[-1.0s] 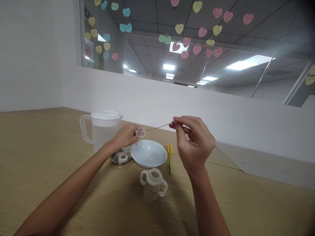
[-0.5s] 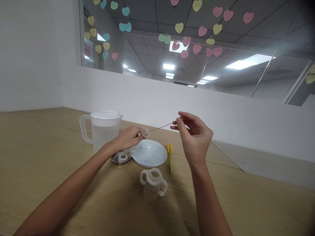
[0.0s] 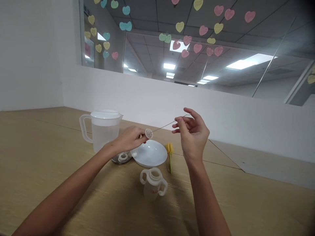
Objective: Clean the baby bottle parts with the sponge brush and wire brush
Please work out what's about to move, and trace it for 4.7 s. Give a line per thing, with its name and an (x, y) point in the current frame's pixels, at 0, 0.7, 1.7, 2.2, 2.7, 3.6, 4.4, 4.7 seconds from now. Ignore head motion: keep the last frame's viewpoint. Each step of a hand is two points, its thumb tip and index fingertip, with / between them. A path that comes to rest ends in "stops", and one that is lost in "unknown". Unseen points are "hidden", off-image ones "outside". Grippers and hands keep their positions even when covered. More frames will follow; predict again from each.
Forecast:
thin wire brush: (169, 124) (166, 126) (171, 126) (170, 129) (167, 130) (162, 129) (170, 128) (179, 127)
weighted bottle straw with round disc: (147, 136) (149, 138) (155, 138) (154, 140) (154, 142) (153, 138) (154, 138) (156, 138)
left hand: (147, 138)/(144, 144) (152, 141)/(147, 148) (156, 140)/(155, 147) (157, 142)/(156, 148) (158, 144)/(156, 151) (156, 139)/(152, 147) (157, 138)/(155, 145) (156, 138)/(152, 146)
right hand: (179, 119)/(184, 109) (171, 122)/(174, 114) (183, 119)/(187, 116) (177, 122)/(181, 119) (171, 124)/(174, 121) (162, 128)/(162, 124) (178, 123)/(176, 125) (201, 119)/(201, 122)

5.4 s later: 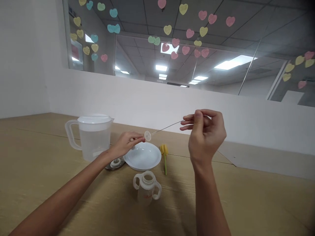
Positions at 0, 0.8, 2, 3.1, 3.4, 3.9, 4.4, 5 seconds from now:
thin wire brush: (169, 127) (163, 126) (157, 127) (159, 129) (166, 128) (183, 124) (181, 126) (175, 131)
weighted bottle straw with round disc: (146, 138) (144, 140) (142, 137) (146, 139) (145, 140) (140, 143) (141, 149) (140, 157)
left hand: (145, 138)/(147, 142) (146, 139)/(149, 144) (143, 136)/(144, 144) (146, 140)/(145, 148) (146, 140)/(145, 147) (140, 143)/(141, 146) (141, 152)/(140, 155) (136, 158)/(138, 159)
right hand: (199, 112)/(197, 115) (187, 116)/(186, 117) (174, 118)/(173, 120) (169, 121)/(168, 124) (182, 117)/(183, 121) (208, 117)/(209, 120) (201, 117)/(202, 120) (195, 119)/(194, 121)

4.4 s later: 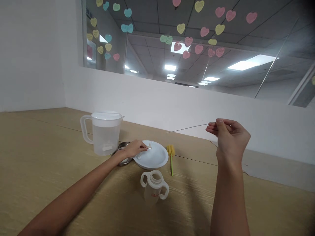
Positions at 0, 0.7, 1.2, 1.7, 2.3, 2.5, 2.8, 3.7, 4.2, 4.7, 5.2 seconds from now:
thin wire brush: (193, 127) (187, 132) (175, 135) (162, 148) hidden hidden hidden (151, 155) stops
weighted bottle straw with round disc: (149, 147) (147, 155) (152, 152) (152, 145) (162, 150) (163, 151) (162, 155) (156, 178) stops
bottle nipple with white screw ring: (124, 158) (124, 158) (124, 158) (124, 158) (124, 158) (124, 158) (124, 158) (123, 159) (124, 158) (131, 148) (149, 142)
left hand: (149, 150)/(147, 153) (144, 156)/(145, 157) (154, 152)/(153, 154) (155, 144)/(156, 146) (165, 149)/(165, 151) (166, 152)/(167, 153) (165, 156)/(164, 157) (124, 159)/(123, 155) (124, 159)/(124, 156) (131, 145)/(131, 146) (149, 136)/(147, 139)
right hand: (217, 119)/(218, 122) (209, 120)/(208, 122) (192, 127)/(191, 128) (171, 141)/(170, 142) (170, 141)/(169, 145) (171, 130)/(166, 140) (160, 151)/(160, 148) (149, 170)/(158, 165) (150, 170)/(157, 166) (152, 155)/(156, 151) (146, 142)/(145, 140)

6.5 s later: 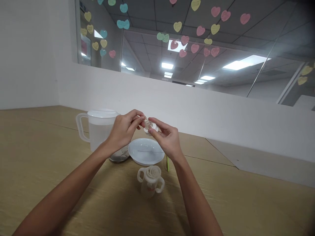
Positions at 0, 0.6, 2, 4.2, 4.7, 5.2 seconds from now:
bottle nipple with white screw ring: (151, 127) (151, 125) (157, 145) (152, 171) stops
left hand: (145, 118)/(146, 120) (146, 117)/(145, 119) (155, 141)/(159, 129) (144, 185)/(150, 176) unknown
right hand: (149, 129)/(149, 119) (151, 124)/(152, 117) (155, 146)/(155, 145) (153, 166)/(149, 165) (157, 166)/(152, 164) (148, 162)/(155, 168)

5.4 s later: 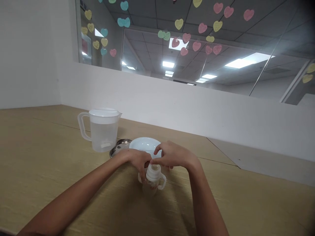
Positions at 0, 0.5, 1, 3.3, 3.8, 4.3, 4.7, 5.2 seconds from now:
baby bottle with two handles: (152, 182) (152, 183) (152, 181) (148, 173) stops
bottle nipple with white screw ring: (154, 172) (154, 171) (154, 173) (151, 165) (149, 165) stops
clear dome bottle cap: (124, 145) (124, 145) (124, 145) (126, 149) (125, 143) (146, 141) (151, 151) (150, 155)
left hand: (145, 185)/(148, 176) (145, 185)/(153, 177) (145, 185)/(149, 176) (130, 146)/(128, 148) (124, 144)/(127, 140) (142, 142)/(145, 135) (146, 154)/(150, 145) (145, 160)/(147, 152)
right hand: (152, 164)/(154, 159) (154, 160)/(153, 160) (152, 171)/(154, 162) (148, 162)/(152, 155) (146, 162)/(150, 155) (148, 151)/(152, 138) (150, 155)/(148, 144) (151, 162)/(149, 152)

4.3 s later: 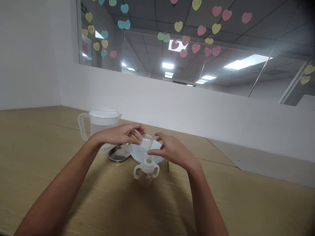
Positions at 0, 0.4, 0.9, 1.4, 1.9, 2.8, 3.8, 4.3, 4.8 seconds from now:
clear dome bottle cap: (146, 142) (150, 152) (150, 156) (149, 158) (149, 159) (150, 160) (161, 142) (154, 153) (154, 155)
left hand: (142, 143)/(145, 136) (146, 155)/(150, 146) (145, 161)/(147, 153) (143, 162)/(145, 155) (128, 155)/(135, 142) (142, 174)/(148, 164) (141, 174)/(146, 165) stops
right hand: (147, 152)/(152, 139) (150, 155)/(148, 144) (151, 162)/(149, 153) (150, 164)/(148, 155) (166, 148)/(167, 141) (150, 161)/(151, 155) (167, 147)/(160, 137) (156, 155)/(152, 150) (154, 157)/(152, 154)

